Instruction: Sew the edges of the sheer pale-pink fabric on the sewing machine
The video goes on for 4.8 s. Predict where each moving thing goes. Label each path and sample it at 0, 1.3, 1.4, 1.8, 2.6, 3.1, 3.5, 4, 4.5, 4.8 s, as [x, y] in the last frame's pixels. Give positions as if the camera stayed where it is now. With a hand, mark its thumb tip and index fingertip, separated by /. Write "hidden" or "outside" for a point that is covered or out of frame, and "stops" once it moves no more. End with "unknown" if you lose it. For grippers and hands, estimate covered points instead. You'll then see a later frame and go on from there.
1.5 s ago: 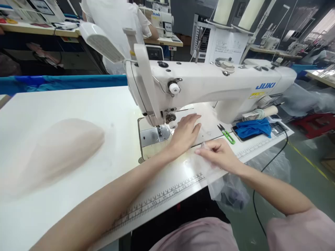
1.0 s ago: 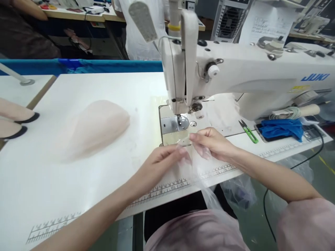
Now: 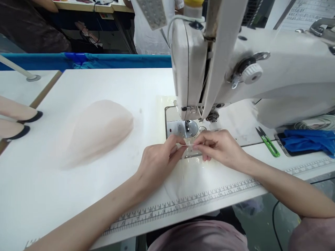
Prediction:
sheer pale-pink fabric piece: [187, 164] [191, 163] [191, 163] [191, 163] [189, 168] [190, 166] [194, 158] [194, 154] [195, 151] [195, 150]
left hand: [184, 147]/[182, 148] [183, 149]/[186, 152] [184, 149]/[186, 152] [183, 150]/[186, 152] [187, 153]/[188, 146] [189, 154]/[187, 159] [186, 154]/[194, 151] [188, 155]/[194, 145] [188, 153]/[194, 139] [188, 151]/[194, 138]
right hand: [194, 147]/[193, 150] [193, 150]/[191, 149] [193, 150]/[191, 147] [193, 151]/[191, 148] [197, 157]/[194, 156] [195, 151]/[192, 153] [193, 142]/[192, 144] [206, 132]/[212, 132] [202, 139]/[198, 136] [202, 138]/[197, 135]

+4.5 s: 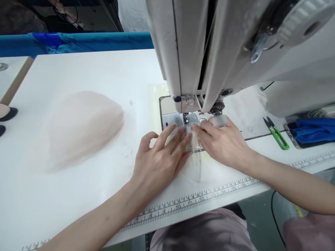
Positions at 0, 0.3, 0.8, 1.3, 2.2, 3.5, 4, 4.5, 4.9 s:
sheer pale-pink fabric piece: [195, 147] [195, 146] [194, 145] [194, 139] [194, 135] [189, 135] [191, 133] [188, 134] [187, 133]
left hand: [187, 149]/[194, 134] [187, 147]/[194, 133] [187, 145]/[193, 132] [186, 143]/[191, 130] [183, 140]/[190, 141] [183, 152]/[193, 142] [183, 140]/[191, 129] [180, 149]/[192, 141] [180, 146]/[190, 138]
right hand: [203, 133]/[198, 130] [202, 131]/[197, 128] [201, 131]/[196, 127] [203, 127]/[198, 124] [202, 133]/[196, 134] [200, 137]/[198, 143] [197, 126]/[193, 128] [202, 135]/[196, 142] [200, 134]/[193, 139]

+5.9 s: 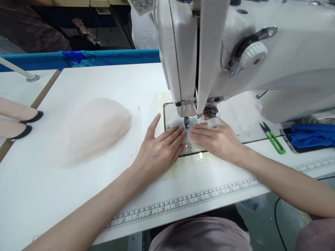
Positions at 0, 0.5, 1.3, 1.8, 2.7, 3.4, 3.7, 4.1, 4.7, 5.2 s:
sheer pale-pink fabric piece: [187, 132] [186, 130] [185, 133] [188, 134] [189, 134] [189, 138] [189, 137] [189, 136] [188, 132] [187, 129]
left hand: [184, 144]/[191, 135] [185, 141]/[190, 130] [180, 142]/[177, 142] [184, 143]/[190, 132] [189, 150]/[191, 133] [181, 152]/[186, 148] [181, 151]/[191, 140] [184, 155]/[191, 143] [182, 149]/[191, 139] [182, 143]/[191, 134]
right hand: [198, 135]/[193, 136] [197, 132]/[193, 133] [204, 132]/[191, 135] [200, 135]/[193, 138] [199, 134]/[193, 131] [191, 157]/[192, 141] [199, 142]/[195, 145] [197, 144]/[194, 146] [197, 138]/[192, 139] [197, 136]/[190, 136]

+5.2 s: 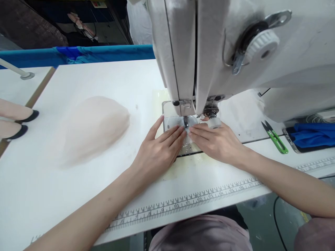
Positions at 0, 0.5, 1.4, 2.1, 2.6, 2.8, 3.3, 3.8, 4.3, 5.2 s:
sheer pale-pink fabric piece: [187, 128] [187, 128] [182, 121] [168, 144] [187, 151] [189, 154] [188, 172] [194, 169] [191, 168] [186, 170]
left hand: [181, 143]/[190, 133] [183, 150]/[189, 137] [182, 139]/[182, 122] [160, 132]/[157, 135] [180, 142]/[178, 139] [185, 147]/[183, 138] [185, 154]/[180, 151] [187, 158]/[188, 149] [185, 154]/[182, 151] [182, 151]/[187, 150]
right hand: [197, 136]/[190, 135] [200, 137]/[191, 136] [206, 129]/[197, 129] [198, 145]/[186, 143] [200, 143]/[194, 138] [192, 150]/[183, 140] [184, 153]/[193, 157] [184, 151]/[199, 160] [191, 147]/[193, 150] [191, 151]/[189, 148]

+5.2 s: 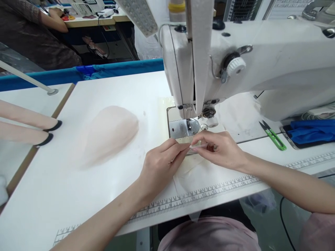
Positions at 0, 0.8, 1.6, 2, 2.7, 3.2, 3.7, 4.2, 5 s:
sheer pale-pink fabric piece: [191, 165] [191, 165] [193, 165] [194, 169] [202, 173] [196, 152] [196, 145] [196, 144] [196, 141]
left hand: [186, 149]/[190, 148] [186, 150]/[187, 152] [186, 152]/[188, 147] [189, 154]/[191, 154] [198, 162]/[196, 167] [189, 150]/[195, 147] [190, 149]/[196, 140] [191, 149]/[197, 137] [192, 147]/[196, 135]
right hand: [194, 149]/[192, 147] [195, 150]/[190, 148] [198, 150]/[195, 151] [199, 160]/[198, 161] [199, 159]/[200, 162] [195, 135]/[194, 139] [196, 137]/[195, 129] [196, 134]/[194, 127] [197, 132]/[195, 126]

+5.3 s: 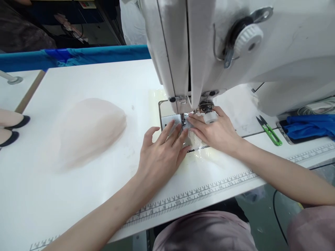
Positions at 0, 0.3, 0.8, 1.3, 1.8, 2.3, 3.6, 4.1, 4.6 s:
sheer pale-pink fabric piece: [192, 137] [192, 137] [194, 131] [191, 137] [187, 134] [187, 133] [185, 129] [184, 128] [187, 125]
left hand: [186, 144]/[189, 131] [185, 144]/[189, 133] [186, 129]/[188, 134] [181, 137]/[185, 139] [185, 152]/[192, 137] [185, 148]/[190, 135] [182, 145]/[187, 131] [184, 142]/[183, 128] [187, 154]/[187, 129]
right hand: [193, 126]/[190, 121] [191, 150]/[194, 137] [191, 137]/[190, 131] [196, 135]/[191, 138] [195, 139]/[191, 143] [197, 136]/[191, 141] [189, 137]/[188, 131] [190, 133]/[189, 128] [196, 128]/[199, 127]

